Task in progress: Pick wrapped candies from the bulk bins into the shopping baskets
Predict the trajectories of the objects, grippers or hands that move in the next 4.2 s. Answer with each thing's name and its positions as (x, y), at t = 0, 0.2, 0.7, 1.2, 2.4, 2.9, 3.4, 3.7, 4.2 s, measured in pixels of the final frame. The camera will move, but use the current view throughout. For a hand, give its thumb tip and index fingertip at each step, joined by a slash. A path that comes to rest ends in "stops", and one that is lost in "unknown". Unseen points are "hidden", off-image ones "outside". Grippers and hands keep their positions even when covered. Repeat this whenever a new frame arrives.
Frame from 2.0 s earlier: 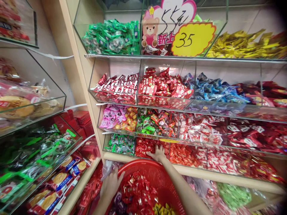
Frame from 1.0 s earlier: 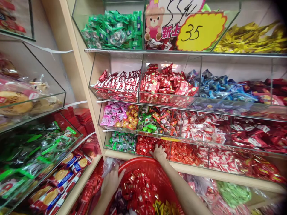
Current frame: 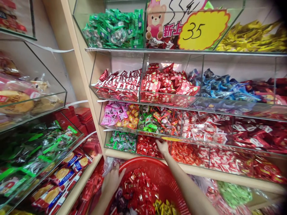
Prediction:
red plastic basket: (146, 192) (146, 193) (146, 194) (147, 197) stops
handful of red wrapped candies: (159, 144) (158, 146) (156, 147) (151, 181) (152, 178) hidden hidden hidden hidden
right hand: (156, 139)/(156, 140) (158, 138)/(158, 139) (157, 141)/(156, 144) (148, 179)/(149, 181) (150, 165)/(149, 170) (147, 174)/(151, 176) (146, 170)/(147, 172) (149, 177)/(148, 166) (143, 196)/(137, 189)

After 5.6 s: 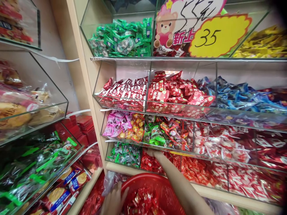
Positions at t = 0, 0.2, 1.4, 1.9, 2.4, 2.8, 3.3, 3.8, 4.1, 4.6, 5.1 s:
red plastic basket: (150, 202) (151, 202) (155, 206) (155, 208) (154, 209) (154, 212) (154, 211) (154, 212) outside outside outside
handful of red wrapped candies: hidden hidden hidden hidden hidden hidden (164, 164) (165, 165) (164, 184) (154, 204) (146, 204)

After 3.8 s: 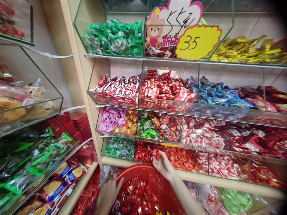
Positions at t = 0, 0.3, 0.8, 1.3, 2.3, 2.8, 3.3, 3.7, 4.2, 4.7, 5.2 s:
red plastic basket: (146, 197) (147, 202) (149, 207) stops
handful of red wrapped candies: (157, 156) (155, 172) (146, 189) (139, 190) hidden hidden hidden hidden hidden hidden hidden
right hand: (158, 151)/(157, 152) (156, 161)/(153, 162) (143, 178)/(143, 178) (135, 177)/(136, 177) (140, 176)/(141, 180) (137, 179)/(140, 177) (137, 179)/(137, 176) (141, 176)/(138, 174) (141, 187)/(139, 175) (138, 182)/(137, 183) (138, 178)/(135, 175)

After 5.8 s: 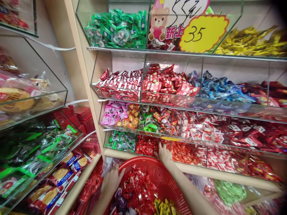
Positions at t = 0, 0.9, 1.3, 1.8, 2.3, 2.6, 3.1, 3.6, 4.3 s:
red plastic basket: (147, 192) (146, 191) (147, 191) (146, 191) (146, 194) (147, 198) stops
handful of red wrapped candies: hidden hidden (162, 148) (160, 147) (154, 160) (148, 179) hidden hidden hidden
right hand: (156, 152)/(160, 142) (158, 155)/(159, 147) (161, 151)/(158, 149) (157, 145)/(158, 140) (154, 154)/(153, 152) (144, 174)/(144, 172) (140, 193)/(138, 187) (138, 205)/(140, 195) (144, 182)/(145, 181)

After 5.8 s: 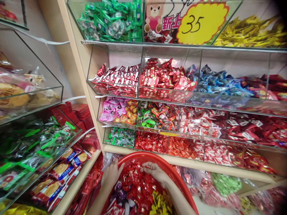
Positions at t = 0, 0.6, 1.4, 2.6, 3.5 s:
red plastic basket: (147, 189) (147, 188) (142, 184) stops
right hand: (144, 169)/(143, 167) (135, 177)/(137, 176) (142, 150)/(150, 140) (148, 147)/(148, 141) unknown

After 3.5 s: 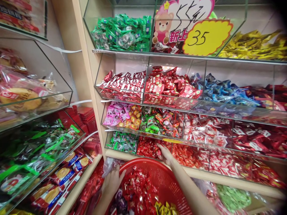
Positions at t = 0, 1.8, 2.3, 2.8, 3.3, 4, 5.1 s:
red plastic basket: (145, 193) (149, 198) stops

